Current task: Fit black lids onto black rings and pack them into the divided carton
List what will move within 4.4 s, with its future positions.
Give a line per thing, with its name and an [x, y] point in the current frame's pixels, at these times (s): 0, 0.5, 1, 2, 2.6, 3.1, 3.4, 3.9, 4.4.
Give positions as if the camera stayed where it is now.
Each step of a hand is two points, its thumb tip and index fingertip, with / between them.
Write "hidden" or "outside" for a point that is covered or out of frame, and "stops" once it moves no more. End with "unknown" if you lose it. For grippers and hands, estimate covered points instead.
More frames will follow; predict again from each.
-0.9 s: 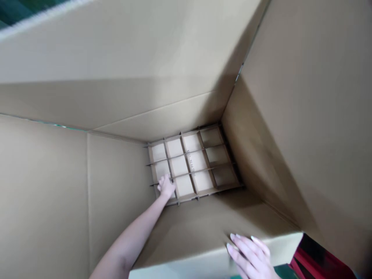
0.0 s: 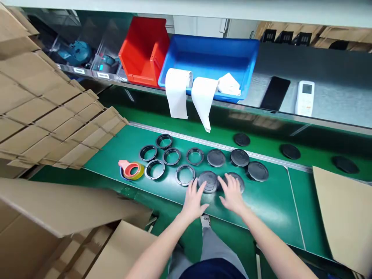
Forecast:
round black lid with ring: [208, 182] [211, 193] outside [74, 276] outside outside outside outside outside
round black lid with ring: [235, 184] [168, 233] outside [68, 262] [70, 257] stops
round black lid with ring: [239, 157] [239, 157] [239, 157] [239, 157] [239, 157] [239, 157] [239, 158] [178, 201] outside
left hand: [205, 206]/[203, 184] [216, 219]/[215, 191] outside outside [36, 275]/[33, 276] unknown

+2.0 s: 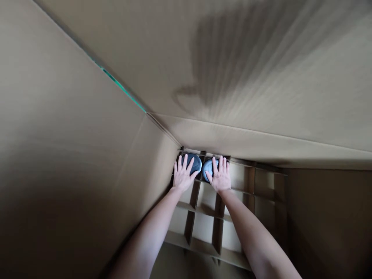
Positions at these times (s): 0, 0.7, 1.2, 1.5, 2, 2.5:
left hand: [197, 172]/[193, 159] [223, 173]/[210, 155] unknown
right hand: [207, 172]/[215, 159] [216, 263]/[218, 239] unknown

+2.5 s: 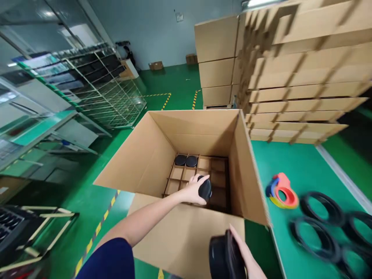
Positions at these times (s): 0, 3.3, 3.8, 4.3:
round black lid with ring: [204, 188] [206, 162] stops
left hand: [206, 210]/[211, 179] [184, 167]/[181, 162] unknown

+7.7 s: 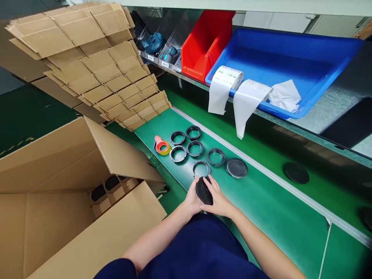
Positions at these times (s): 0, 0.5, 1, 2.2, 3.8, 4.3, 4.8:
round black louvered lid: [204, 191] [215, 156] stops
round black louvered lid: [296, 173] [296, 173] [296, 173] [214, 181] [200, 171] stops
round black louvered lid: [360, 208] [360, 208] [360, 208] [360, 208] [360, 208] [360, 208] [275, 188]
left hand: [200, 179]/[210, 183] [202, 186]/[201, 176] [197, 181]/[199, 171] [208, 170]/[217, 166] [178, 181]/[184, 182] [182, 184]/[183, 181] [196, 187]/[195, 187]
right hand: [201, 210]/[204, 180] [207, 164]/[215, 148] [222, 145]/[226, 139] [227, 181]/[220, 174] [193, 181]/[198, 162] [219, 159]/[222, 150] unknown

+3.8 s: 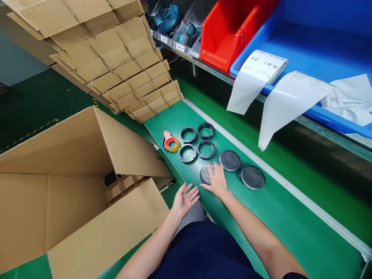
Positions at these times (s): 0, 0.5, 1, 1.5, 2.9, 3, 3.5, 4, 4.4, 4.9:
round black louvered lid: [209, 174] [210, 178] [210, 178] [210, 178] [210, 178] [210, 178] [210, 178] [210, 178] [210, 178] [210, 183]
round black louvered lid: outside outside [335, 211] [256, 199] [199, 186] [195, 180] [203, 149] [201, 143] [208, 145] [201, 157]
black plastic ring: [209, 177] [209, 177] [209, 177] [209, 177] [209, 177] [209, 177] [209, 177] [209, 177] [209, 177] [210, 186]
left hand: [185, 184]/[192, 185] [189, 186]/[191, 183] [204, 193]/[204, 194] [225, 182]/[234, 179] [187, 169]/[203, 171] [187, 168]/[200, 170] [186, 158]/[195, 159] [180, 169]/[185, 169] [205, 176]/[201, 169] [222, 206]/[215, 180]
right hand: [201, 184]/[208, 164] [234, 166]/[238, 156] unknown

